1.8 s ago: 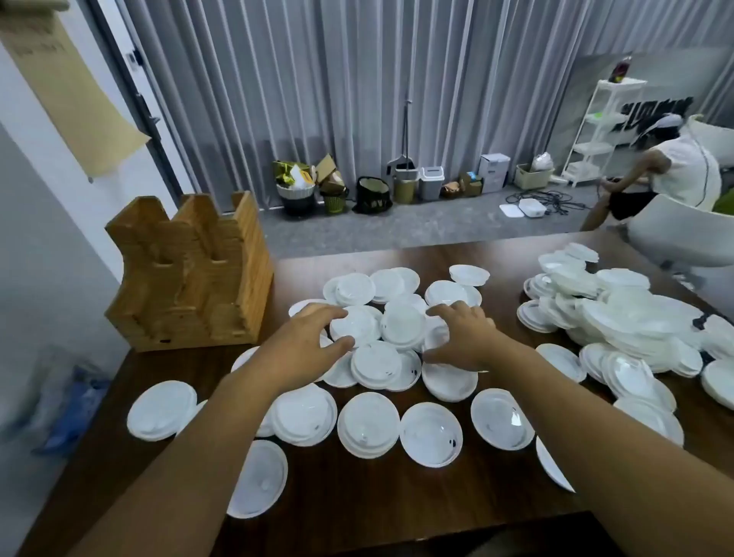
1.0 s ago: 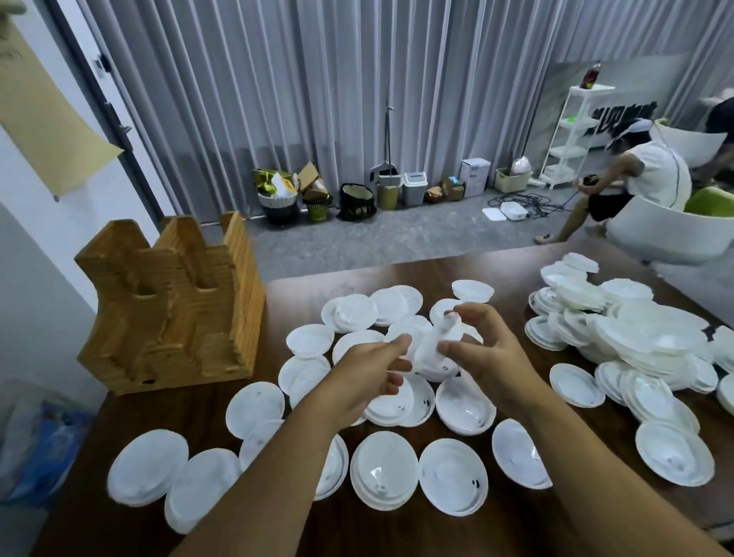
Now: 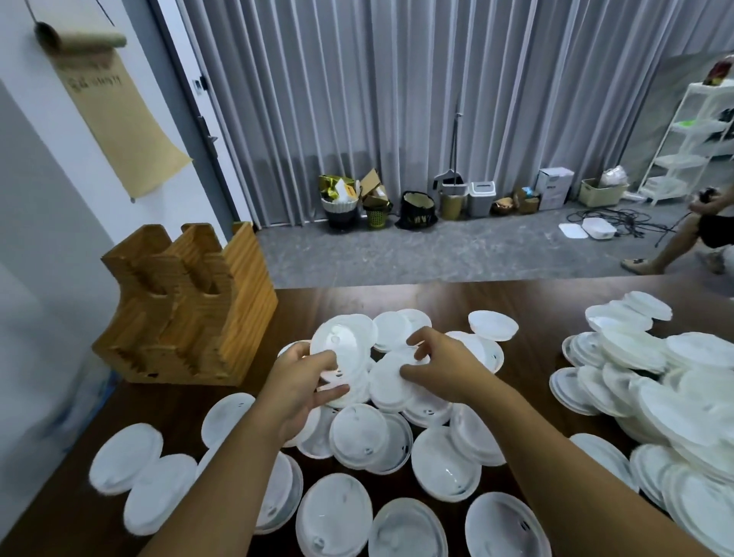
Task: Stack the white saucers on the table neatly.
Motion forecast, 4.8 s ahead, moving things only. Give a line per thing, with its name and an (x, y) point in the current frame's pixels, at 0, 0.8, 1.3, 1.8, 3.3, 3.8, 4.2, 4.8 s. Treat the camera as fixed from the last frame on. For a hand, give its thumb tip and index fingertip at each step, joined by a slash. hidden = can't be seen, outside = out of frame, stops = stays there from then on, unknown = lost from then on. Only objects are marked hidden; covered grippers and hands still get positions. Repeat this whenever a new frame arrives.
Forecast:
white saucer stack: (341, 349) (341, 346) (359, 348) (364, 339) (376, 337) (369, 338) (356, 347) (355, 354)
white saucer: (397, 376) (397, 355) (388, 361) (385, 354) hidden hidden hidden hidden
white saucer: (291, 350) (291, 350) (291, 350) (291, 350) (301, 357) (315, 357) (345, 352) hidden
left hand: (338, 360)/(332, 348) (344, 343)/(333, 334) (363, 346)/(347, 326) (362, 332)/(336, 319) (298, 361)/(271, 343) (311, 346)/(314, 324) (346, 339)/(339, 317) (351, 346)/(344, 328)
right hand: (403, 367)/(408, 342) (422, 364)/(418, 354) (401, 352)/(394, 327) (401, 357)/(384, 314) (392, 338)/(386, 333) (387, 340)/(377, 329) (379, 334)/(366, 326) (378, 345)/(363, 333)

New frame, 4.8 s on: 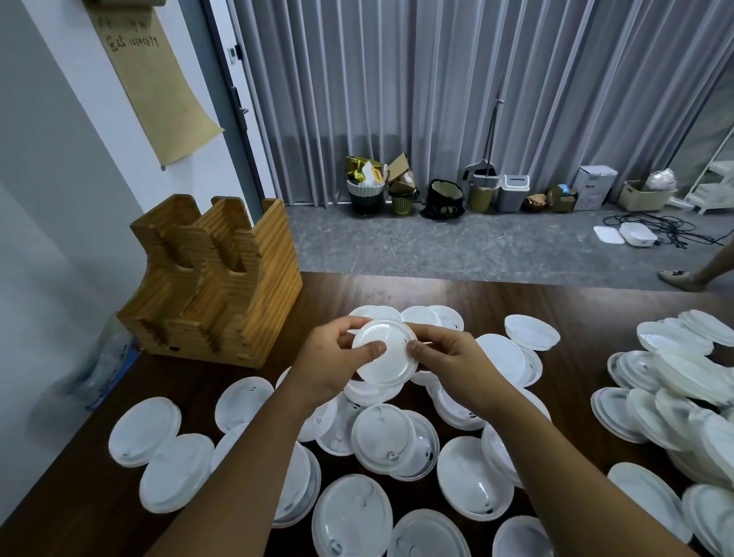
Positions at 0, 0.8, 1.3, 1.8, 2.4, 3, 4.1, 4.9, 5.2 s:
white saucer stack: (385, 351) (396, 341) (395, 345) (395, 347) (389, 345) (386, 340) (390, 340) (391, 346) (397, 343)
white saucer: (318, 417) (307, 404) (303, 389) (329, 360) (361, 342) (380, 343) hidden hidden hidden
left hand: (382, 343)/(375, 322) (311, 371)/(309, 359) (324, 415)/(309, 352) (327, 352)/(338, 327) (350, 330)/(339, 312) (374, 343)/(363, 304) (382, 336)/(365, 309) (368, 328)/(358, 326) (391, 338)/(370, 314)
right hand: (411, 344)/(396, 330) (417, 338)/(414, 323) (416, 342)/(413, 327) (416, 344)/(412, 329) (409, 348)/(409, 332) (418, 331)/(404, 322) (423, 326)/(404, 323) (419, 330)/(404, 329) (419, 325)/(412, 332)

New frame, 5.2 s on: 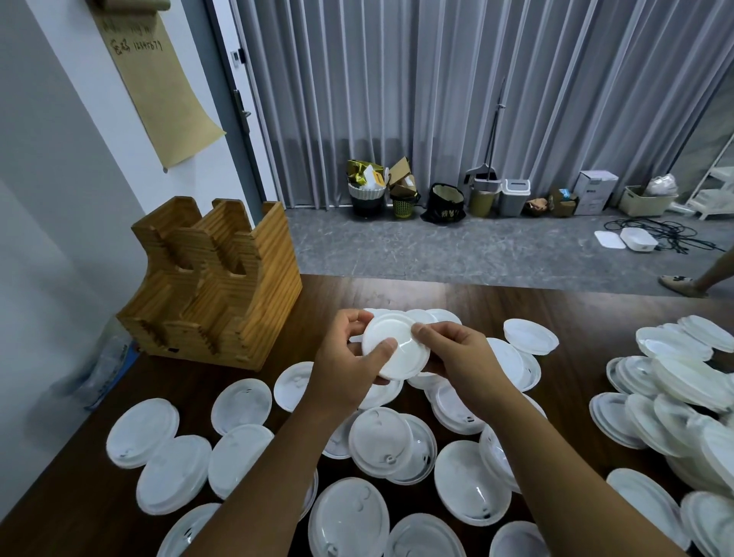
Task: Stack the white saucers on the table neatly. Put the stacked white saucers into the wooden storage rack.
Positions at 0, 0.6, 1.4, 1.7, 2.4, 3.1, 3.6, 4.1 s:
white saucer stack: (396, 346) (396, 343) (392, 342) (378, 348) (369, 356) (287, 317) (144, 287) (164, 301)
white saucer: (295, 386) (295, 386) (329, 336) (370, 349) hidden hidden hidden hidden
left hand: (389, 341)/(369, 317) (297, 328)/(306, 321) (320, 336)/(309, 325) (364, 334)/(350, 332) (362, 345)/(359, 324) (273, 321)/(271, 305) (138, 304)/(134, 300) (166, 312)/(175, 327)
right hand: (417, 327)/(411, 335) (415, 347)/(420, 341) (411, 342)/(417, 336) (407, 339)/(396, 334) (393, 346)/(391, 339) (314, 323)/(321, 306) (245, 284)/(240, 286) (234, 302)/(220, 308)

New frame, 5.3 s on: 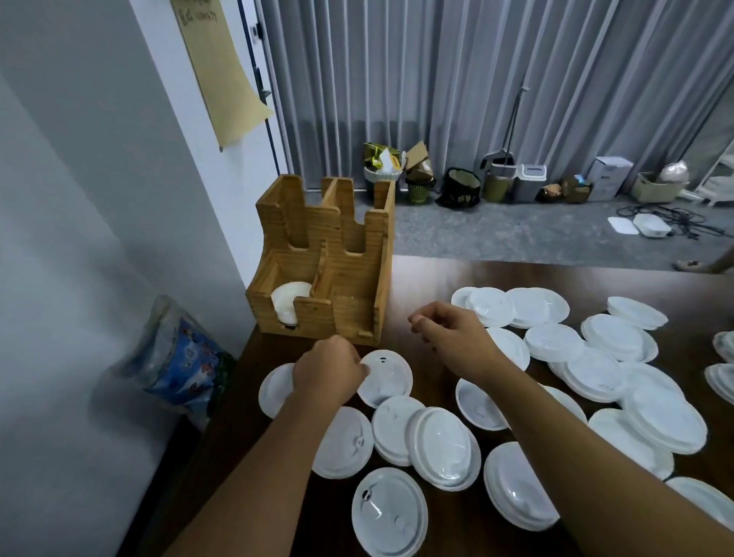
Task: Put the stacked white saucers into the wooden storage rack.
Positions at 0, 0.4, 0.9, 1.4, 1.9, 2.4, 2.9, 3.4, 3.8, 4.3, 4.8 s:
white saucer stack: (384, 378) (378, 358) (385, 346) (392, 348) (396, 335) (397, 339) (399, 330) (394, 340) (380, 350) (362, 353) (364, 358)
white saucer: (278, 389) (278, 389) (298, 392) (303, 364) (360, 334) (390, 331) hidden hidden hidden hidden hidden
white saucer: hidden hidden hidden (299, 390) (299, 390) (299, 390) (299, 390) (299, 390) (295, 387) (351, 361) hidden
left hand: (364, 361)/(355, 358) (369, 328)/(368, 321) (294, 398)/(292, 355) (317, 383)/(288, 331) (365, 327)/(350, 312) (377, 316)/(373, 302) (393, 321)/(381, 295) (328, 320)/(333, 319) (290, 381)/(273, 372) (349, 346)/(335, 330) (357, 340)/(341, 328)
right hand: (415, 316)/(409, 321) (401, 339)/(390, 323) (397, 344)/(398, 325) (410, 343)/(404, 333) (410, 331)/(407, 324) (416, 322)/(403, 318) (422, 309)/(404, 316) (409, 324)/(402, 321) (393, 335)/(388, 332) (382, 335)/(368, 329) (382, 352)/(371, 340)

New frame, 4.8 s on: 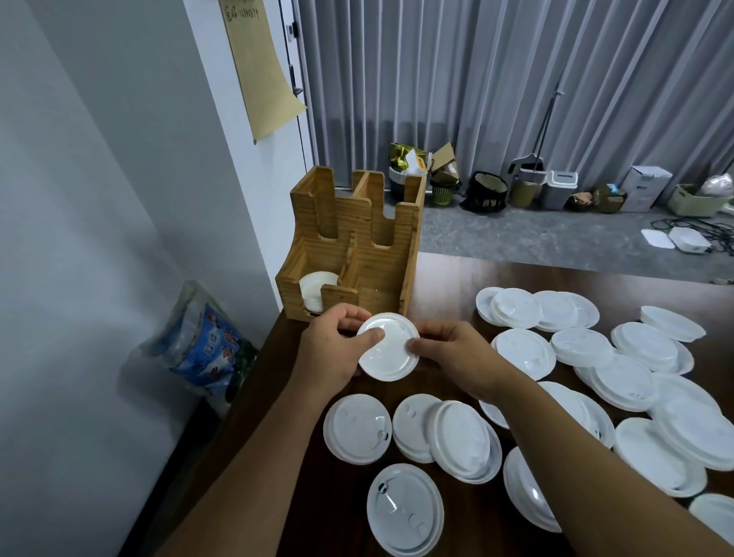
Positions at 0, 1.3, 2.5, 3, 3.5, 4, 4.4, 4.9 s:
white saucer stack: (388, 347) (417, 347) (412, 343) (410, 342) (418, 340) (396, 344) (383, 335) (374, 347)
white saucer: (358, 428) (346, 363) (409, 342) hidden hidden hidden hidden hidden
white saucer: hidden (355, 400) (355, 400) (355, 400) (359, 360) (378, 342) hidden hidden
left hand: (383, 329)/(367, 315) (351, 361)/(342, 357) (415, 374)/(417, 347) (363, 331)/(356, 327) (368, 349)/(356, 340) (390, 332)/(369, 317) (378, 315)/(361, 305) (376, 320)/(359, 303)
right hand: (406, 342)/(395, 330) (434, 339)/(433, 332) (442, 322)/(421, 322) (431, 337)/(427, 326) (437, 333)/(434, 325) (423, 322)/(406, 332) (408, 334)/(397, 323) (390, 332)/(383, 329)

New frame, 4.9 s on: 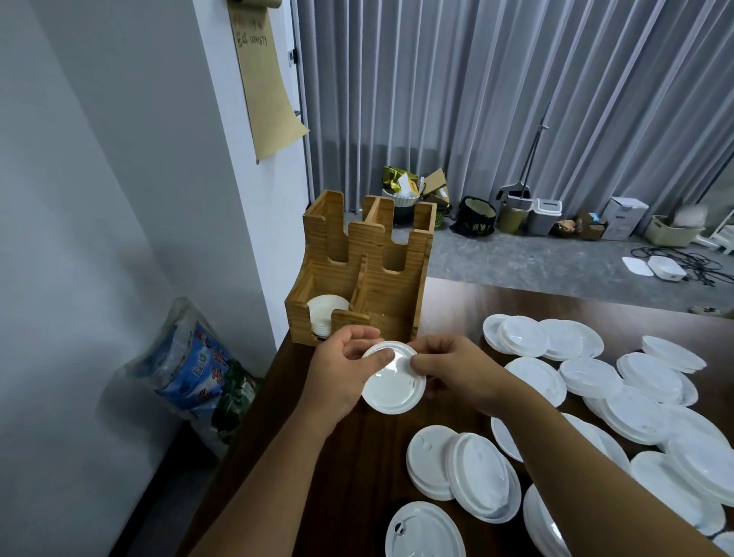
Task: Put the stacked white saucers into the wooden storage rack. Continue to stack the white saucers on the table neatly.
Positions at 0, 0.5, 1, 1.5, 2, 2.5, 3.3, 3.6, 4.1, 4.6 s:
white saucer stack: (392, 377) (383, 357) (343, 319) (326, 287) (328, 301) stops
white saucer: (431, 459) (431, 459) (431, 459) (431, 459) (431, 459) (431, 459) (431, 459) (431, 459) (431, 459) (428, 422)
left hand: (393, 349)/(375, 331) (374, 348)/(368, 320) (333, 327)/(329, 318) (325, 296)/(322, 309) (311, 310)/(312, 317) (319, 312)/(329, 293) (314, 326)/(328, 299) (344, 344)/(358, 335) (436, 438)/(424, 415) (440, 450)/(418, 383)
right hand: (406, 361)/(398, 357) (391, 346)/(392, 333) (380, 299)/(375, 301) (375, 290)/(360, 301) (381, 298)/(364, 304) (380, 301)/(365, 305) (385, 300)/(370, 308) (408, 316)/(389, 320) (479, 369)/(458, 371) (498, 392)/(479, 394)

